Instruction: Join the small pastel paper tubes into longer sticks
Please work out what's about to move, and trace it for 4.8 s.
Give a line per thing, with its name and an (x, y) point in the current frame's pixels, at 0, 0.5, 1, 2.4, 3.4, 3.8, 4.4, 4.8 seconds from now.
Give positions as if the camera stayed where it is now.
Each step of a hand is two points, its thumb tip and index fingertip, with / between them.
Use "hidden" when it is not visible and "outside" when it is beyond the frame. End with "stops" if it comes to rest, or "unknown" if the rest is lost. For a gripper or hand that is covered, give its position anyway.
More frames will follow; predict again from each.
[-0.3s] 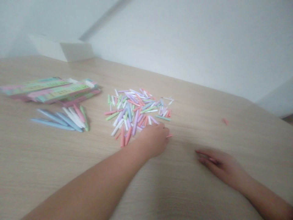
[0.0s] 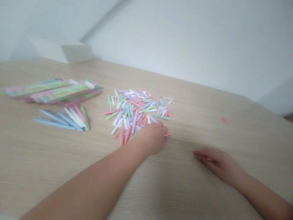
pink pen barrel: (211, 159) (180, 125) (168, 97) hidden hidden hidden hidden hidden
thin white pen refill: (167, 98) (167, 98) (167, 98) (177, 100) (194, 134) (189, 139) (178, 133) (177, 133)
left hand: (168, 136)/(163, 136) (170, 135)/(164, 136) (169, 137)/(166, 137) (167, 137)/(166, 137) (181, 137)/(180, 140) (175, 128)/(174, 131) (174, 127)/(173, 131) (173, 126)/(173, 131)
right hand: (199, 157)/(192, 154) (175, 125)/(175, 127) (166, 99)/(166, 101) (176, 101)/(178, 103) (182, 134)/(184, 139) (181, 129)/(180, 133) (180, 134)/(184, 144) (180, 134)/(184, 144)

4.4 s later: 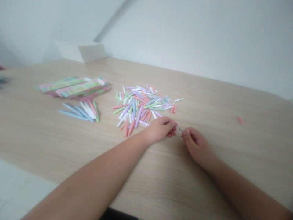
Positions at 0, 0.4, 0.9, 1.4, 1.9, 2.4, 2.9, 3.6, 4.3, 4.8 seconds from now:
pink pen barrel: hidden hidden hidden hidden hidden hidden (217, 130) (206, 129) (215, 126) (209, 127)
short pink pen tip section: hidden hidden hidden hidden hidden (171, 132) (178, 127) (179, 126) (177, 126) (177, 127)
thin white pen refill: (180, 130) (180, 130) (180, 129) (180, 130) (185, 136) (191, 133) (196, 127) (189, 124) (189, 125) (187, 127)
left hand: (177, 123)/(176, 128) (176, 123)/(176, 127) (175, 122)/(176, 128) (177, 124)/(177, 130) (175, 129)/(173, 123) (173, 131)/(166, 131) (177, 127)/(177, 128) (176, 125)/(178, 127) (173, 126)/(175, 127) (173, 126)/(174, 128)
right hand: (183, 131)/(186, 141) (182, 131)/(187, 141) (182, 131)/(187, 141) (182, 131)/(186, 140) (184, 131)/(185, 137) (191, 126)/(190, 132) (203, 125)/(202, 127) (200, 127)/(194, 127) (214, 124)/(214, 123) (206, 126)/(206, 124)

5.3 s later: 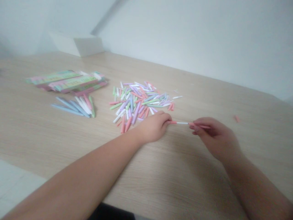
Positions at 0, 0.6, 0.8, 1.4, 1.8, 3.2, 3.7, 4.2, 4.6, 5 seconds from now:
pink pen barrel: (201, 126) (199, 125) (196, 127) (190, 129) (189, 132) (186, 132) (185, 133) (185, 132) stops
short pink pen tip section: (173, 123) (173, 123) (173, 124) (174, 127) (175, 129) stops
left hand: (169, 121)/(171, 123) (170, 122)/(173, 124) (170, 123)/(172, 125) (171, 126)/(173, 129) (173, 128)/(174, 130) (177, 129)/(174, 129) stops
right hand: (193, 127)/(194, 125) (191, 126)/(193, 123) (189, 128)/(190, 125) (183, 130)/(194, 133) (184, 130)/(189, 130) (183, 133)/(182, 134) (181, 133)/(181, 136) (181, 133)/(179, 134) (180, 134)/(181, 131) (184, 130)/(181, 136)

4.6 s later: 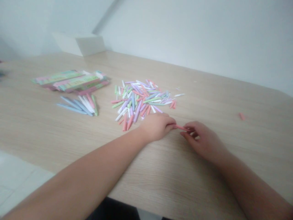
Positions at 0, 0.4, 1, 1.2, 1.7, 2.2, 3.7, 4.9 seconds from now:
pink pen barrel: (185, 129) (185, 129) (185, 131) (186, 131) (187, 132) (185, 132) (159, 128) (173, 121)
short pink pen tip section: (177, 126) (177, 127) (178, 129) (176, 128) (178, 129) (179, 129) (157, 112) (169, 106)
left hand: (178, 127)/(174, 127) (177, 128)/(176, 128) (179, 129)/(176, 129) (177, 129)/(173, 130) (179, 129)/(174, 130) (180, 132)/(178, 130) (159, 100)/(157, 117) (146, 96)/(152, 94)
right hand: (182, 132)/(183, 129) (186, 128)/(183, 134) (185, 125)/(183, 135) (183, 133)/(184, 133) (182, 133)/(184, 133) (182, 133)/(183, 137) (170, 146)/(167, 139) (170, 132)/(169, 132)

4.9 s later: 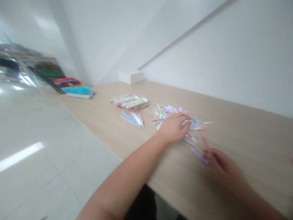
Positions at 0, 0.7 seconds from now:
pink pen barrel: (207, 146) (140, 114)
flat green and pink pen box: (135, 103) (124, 111)
left hand: (190, 123)/(191, 122) (137, 116)/(137, 112)
right hand: (205, 155)/(202, 155) (141, 116)/(142, 118)

